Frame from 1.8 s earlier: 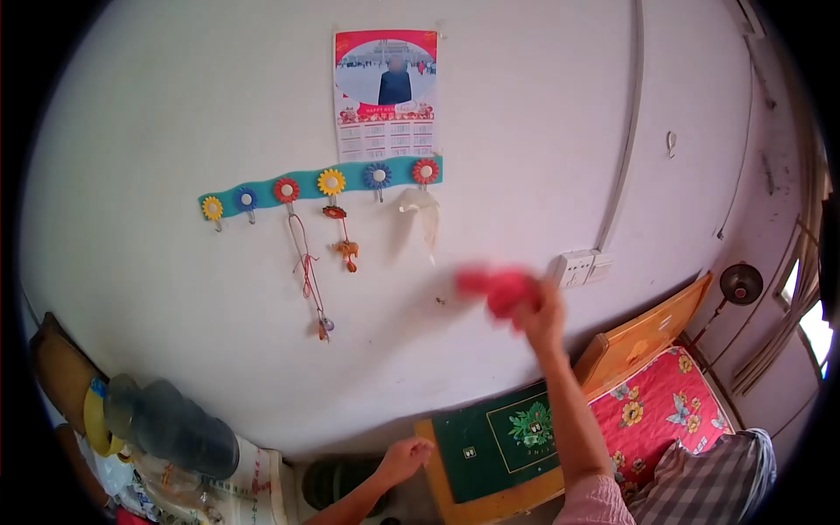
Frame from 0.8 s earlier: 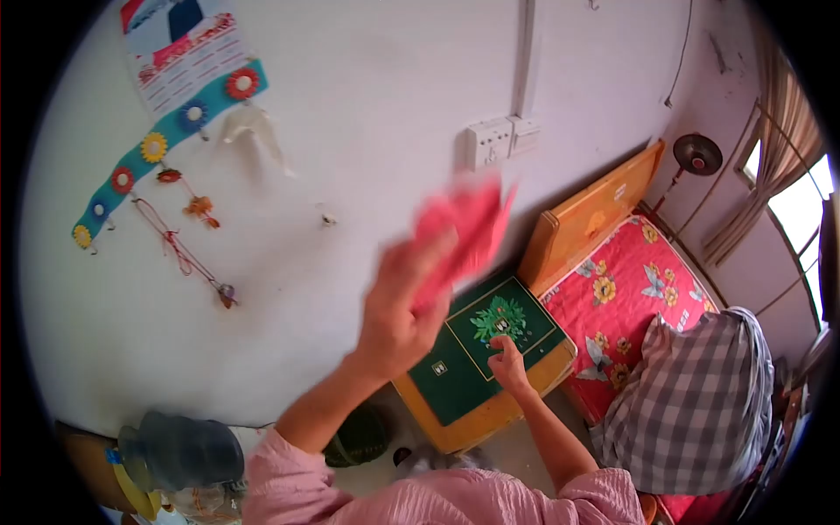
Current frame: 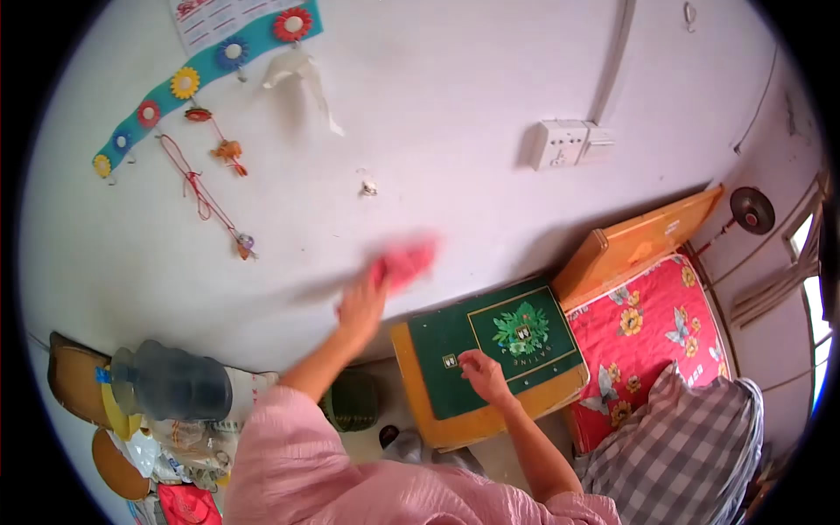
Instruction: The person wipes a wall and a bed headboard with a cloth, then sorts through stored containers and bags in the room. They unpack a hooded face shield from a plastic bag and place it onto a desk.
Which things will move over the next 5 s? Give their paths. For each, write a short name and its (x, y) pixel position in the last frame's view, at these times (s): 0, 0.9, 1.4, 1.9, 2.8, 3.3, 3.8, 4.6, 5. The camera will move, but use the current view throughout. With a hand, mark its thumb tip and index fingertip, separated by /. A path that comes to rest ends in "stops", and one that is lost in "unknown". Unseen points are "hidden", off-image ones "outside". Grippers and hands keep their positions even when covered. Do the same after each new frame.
pink-red cleaning cloth: (404, 264) (319, 199) (481, 254) (383, 346) (598, 300) (323, 383) (353, 411) (319, 344) (254, 369)
left hand: (380, 303)/(383, 286) (369, 401)/(363, 380) (334, 414)/(336, 407) (324, 434)/(326, 429) (345, 452)/(345, 448) (322, 383)/(313, 369) (352, 400)/(346, 396) (333, 356)/(333, 350) (263, 375)/(255, 373)
right hand: (466, 367)/(462, 361) (342, 251)/(330, 240) (466, 264)/(474, 254) (415, 335)/(413, 327) (560, 295)/(561, 298) (354, 416)/(349, 400) (405, 409)/(403, 406) (375, 424)/(374, 426) (374, 427)/(374, 429)

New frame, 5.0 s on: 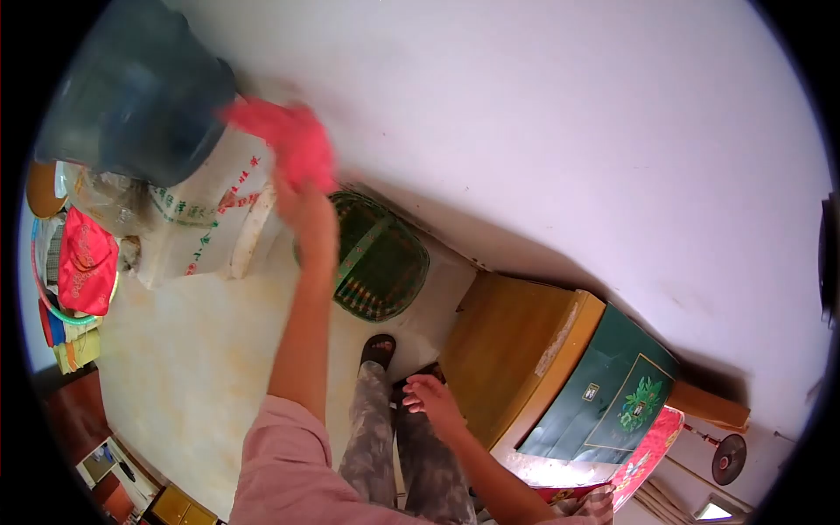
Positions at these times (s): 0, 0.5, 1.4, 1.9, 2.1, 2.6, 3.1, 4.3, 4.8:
pink-red cleaning cloth: (294, 142) (505, 334) (221, 195) (642, 427) hidden (509, 445) hidden (767, 428) hidden
left hand: (303, 170)/(286, 150) (518, 310)/(526, 310) (272, 175)/(268, 172) (654, 402)/(671, 373) unknown
right hand: (416, 385)/(409, 381) (414, 401)/(408, 403) (447, 422)/(440, 416) (487, 472)/(478, 465) (485, 491)/(476, 482) (567, 489)/(560, 482) (629, 453)/(626, 446) (759, 442)/(764, 433) unknown

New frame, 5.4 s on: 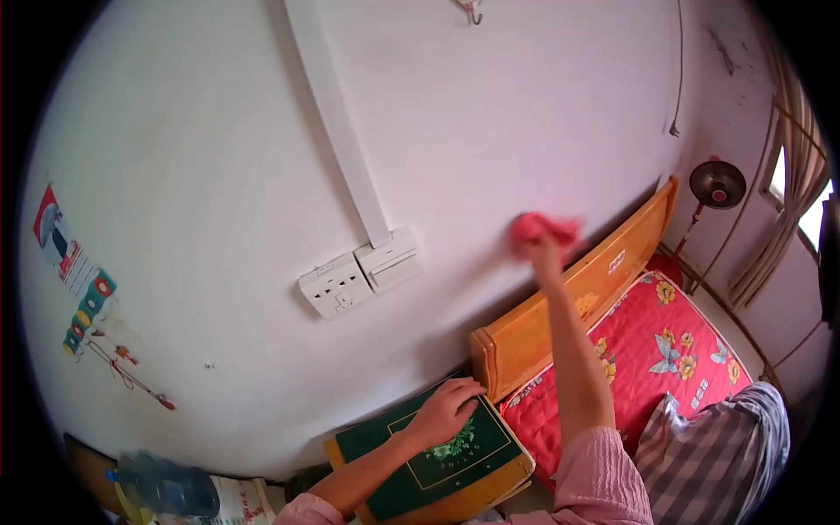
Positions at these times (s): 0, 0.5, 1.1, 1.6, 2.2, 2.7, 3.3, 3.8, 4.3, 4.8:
pink-red cleaning cloth: (543, 232) (440, 197) (375, 141) (316, 118) outside (339, 475) hidden (429, 217) (432, 402) (559, 301)
left hand: (474, 404)/(482, 391) (442, 432)/(447, 416) (380, 482)/(384, 469) (333, 511)/(335, 502) (350, 491)/(349, 479) (328, 476)/(335, 455) unknown
right hand: (531, 239)/(531, 232) (451, 263)/(437, 247) (344, 220)/(338, 196) outside (199, 43)/(216, 26) (327, 445)/(282, 422) (441, 355)/(432, 336) (502, 355)/(490, 368) (500, 415)/(492, 428) (587, 314)/(579, 294)

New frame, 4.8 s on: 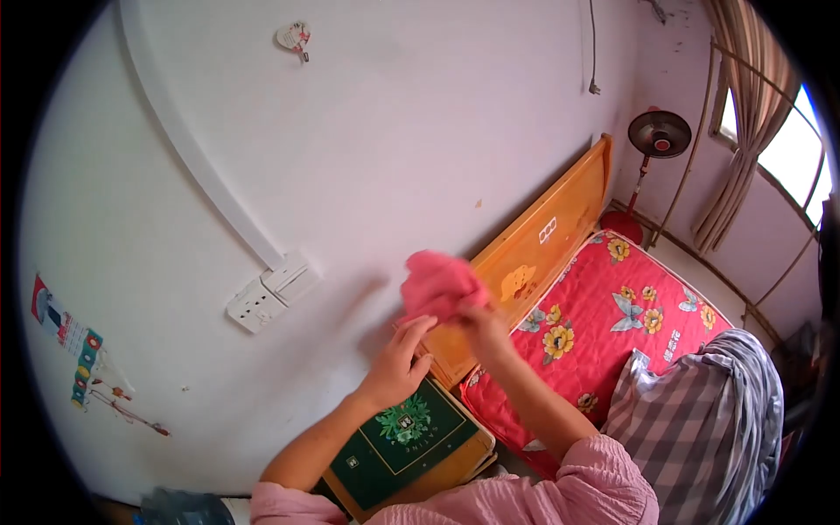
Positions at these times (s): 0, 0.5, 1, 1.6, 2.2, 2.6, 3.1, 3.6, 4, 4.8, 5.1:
pink-red cleaning cloth: (440, 289) (422, 336) (576, 149) (381, 356) (146, 414) (315, 510) (258, 425) hidden (539, 181) (703, 131) hidden
left hand: (427, 356)/(428, 327) (413, 377)/(410, 357) (360, 440)/(353, 425) (327, 500)/(323, 492) outside/(321, 520) (319, 510)/(315, 503) (282, 439)/(288, 417) unknown
right hand: (469, 298)/(463, 279) (429, 342)/(420, 335) (436, 213)/(442, 206) (268, 344)/(278, 324) (235, 461)/(238, 448) (290, 493)/(290, 488) (311, 469)/(280, 441) (509, 298)/(502, 282) (570, 279)/(562, 269) (736, 135)/(732, 120) (779, 91)/(784, 95)

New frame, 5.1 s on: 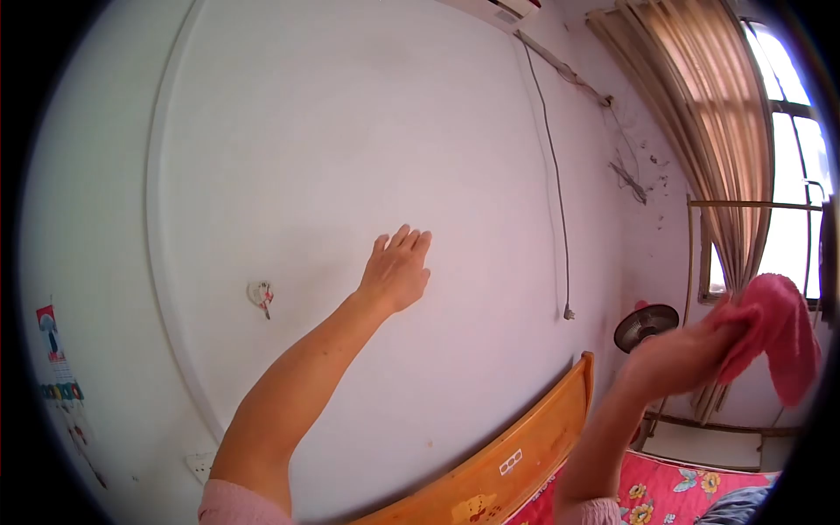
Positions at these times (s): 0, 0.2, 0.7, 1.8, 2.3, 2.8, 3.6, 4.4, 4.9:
pink-red cleaning cloth: (770, 331) (491, 131) (495, 398) (655, 359) (543, 378) (628, 342) (520, 426) (480, 492) outside
left hand: (422, 273)/(424, 238) (411, 310)/(420, 279) (397, 454)/(404, 430) (478, 473)/(479, 452) (485, 477)/(490, 448) (488, 474)/(488, 446) (487, 475)/(490, 448) (483, 476)/(492, 472) outside
right hand: (719, 302)/(731, 294) (516, 230)/(518, 229) (554, 365)/(549, 359) (657, 378)/(663, 369) (553, 373)/(552, 372) (625, 352)/(634, 347) (529, 416)/(525, 415) (487, 503)/(480, 495) outside

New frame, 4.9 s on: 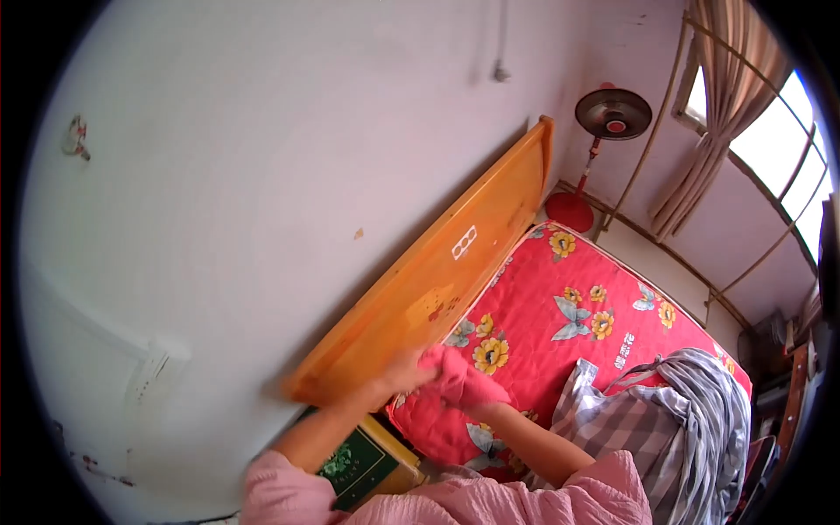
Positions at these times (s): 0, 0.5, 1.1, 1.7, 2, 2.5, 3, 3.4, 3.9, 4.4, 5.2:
pink-red cleaning cloth: (457, 378) (335, 386) (556, 277) (419, 341) (389, 288) (563, 277) (445, 449) (482, 503) (378, 486) outside (258, 524)
left hand: (443, 361)/(446, 350) (368, 355)/(362, 347) (401, 417)/(399, 400) (385, 447)/(387, 441) (392, 471)/(394, 464) (404, 495)/(406, 493) (404, 483)/(407, 481) (388, 496)/(390, 494) outside outside (257, 516)/(252, 516)
right hand: (442, 391)/(438, 378) (459, 420)/(454, 423) (544, 290)/(550, 280) (439, 349)/(440, 343) (399, 346)/(402, 338) (553, 326)/(556, 317) (458, 432)/(454, 428) (463, 462)/(463, 459) (393, 502)/(390, 499) outside (374, 493)/(357, 477)

